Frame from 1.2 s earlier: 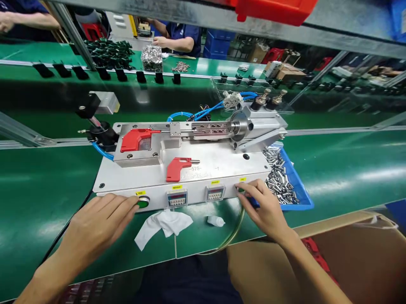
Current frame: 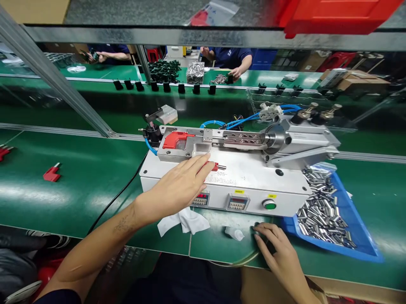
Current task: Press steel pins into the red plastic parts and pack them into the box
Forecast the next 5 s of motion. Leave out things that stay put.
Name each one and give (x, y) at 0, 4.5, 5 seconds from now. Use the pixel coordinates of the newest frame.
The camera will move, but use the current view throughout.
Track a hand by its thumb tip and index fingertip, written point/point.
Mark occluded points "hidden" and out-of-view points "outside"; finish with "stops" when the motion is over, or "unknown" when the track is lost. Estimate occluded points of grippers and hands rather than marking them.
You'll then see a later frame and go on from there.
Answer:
red plastic part: (212, 167) (66, 177) (66, 177)

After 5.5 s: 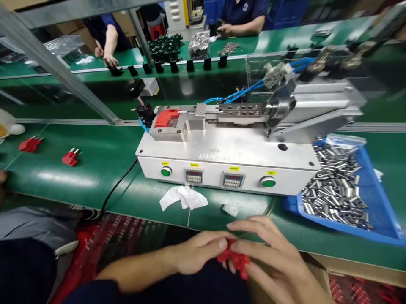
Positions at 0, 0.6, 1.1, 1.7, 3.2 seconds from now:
red plastic part: (232, 257) (193, 195) (203, 203) (208, 205) (209, 205)
white glue bottle: (230, 209) (235, 209) (267, 222) (267, 226) (260, 219)
left hand: (224, 232)/(238, 235) (192, 197)/(191, 197) (203, 203)/(200, 204) (209, 207)/(206, 207) (210, 206)/(205, 207)

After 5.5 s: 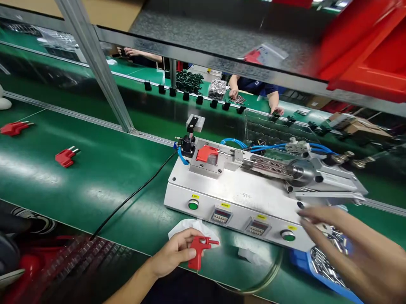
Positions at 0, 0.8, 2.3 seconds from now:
red plastic part: (206, 153) (207, 154) (248, 200)
red plastic part: (199, 249) (199, 250) (214, 159)
left hand: (196, 252)/(203, 239) (195, 252)/(203, 234) (201, 202)/(201, 202)
right hand: (285, 209)/(282, 207) (215, 150)/(211, 152) (297, 247)/(290, 237)

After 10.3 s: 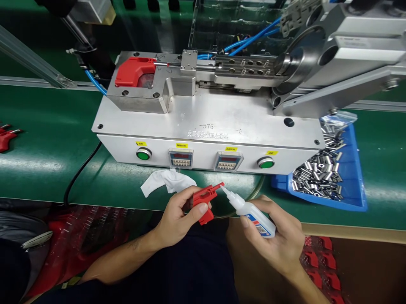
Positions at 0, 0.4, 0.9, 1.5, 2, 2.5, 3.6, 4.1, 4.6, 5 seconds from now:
red plastic part: (204, 202) (204, 202) (203, 201) (203, 201) (201, 203) (180, 197) (118, 175) (119, 175) (124, 176) (118, 174)
white glue bottle: (254, 215) (255, 216) (254, 216) (253, 215) (251, 217) (230, 193) (229, 188) stops
left hand: (208, 201)/(208, 202) (208, 201)/(208, 202) (208, 201)/(207, 202) (208, 201)/(209, 201) (203, 199)/(210, 201) (181, 193)/(186, 182) (120, 174)/(122, 165) (120, 172)/(124, 165) (126, 171)/(129, 165) (120, 170)/(123, 163)
right hand: (242, 209)/(245, 210) (242, 210)/(246, 212) (241, 210)/(246, 212) (240, 210)/(243, 212) (238, 210)/(241, 211) (233, 197)/(227, 189) (310, 164)/(309, 169) (313, 154)/(315, 161) (287, 128)/(288, 132) (161, 39)/(159, 54)

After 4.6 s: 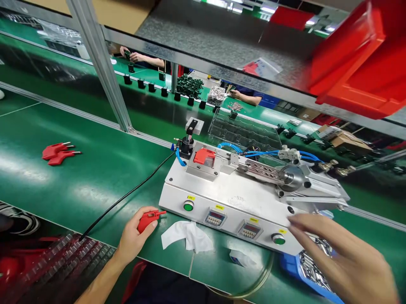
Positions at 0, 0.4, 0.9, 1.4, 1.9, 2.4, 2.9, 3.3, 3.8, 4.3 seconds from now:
red plastic part: (203, 155) (203, 155) (203, 155) (203, 155) (242, 200) stops
red plastic part: (147, 220) (145, 218) (147, 217) (146, 215) (176, 196) (215, 154) (208, 159) stops
left hand: (154, 218)/(154, 211) (153, 215)/(153, 208) (154, 216)/(154, 209) (151, 212)/(148, 206) (178, 197)/(181, 188) (214, 155)/(209, 156) (210, 167)/(208, 158) (192, 205)/(197, 204) (190, 205)/(195, 205) (234, 220)/(242, 213)
right hand: (295, 231)/(294, 231) (224, 153)/(217, 155) (228, 160)/(220, 157) (211, 152)/(207, 154) (254, 199)/(246, 197) (293, 241)/(284, 235) (295, 240)/(292, 234) (285, 245)/(280, 237) (284, 241)/(282, 239) (282, 248)/(280, 239)

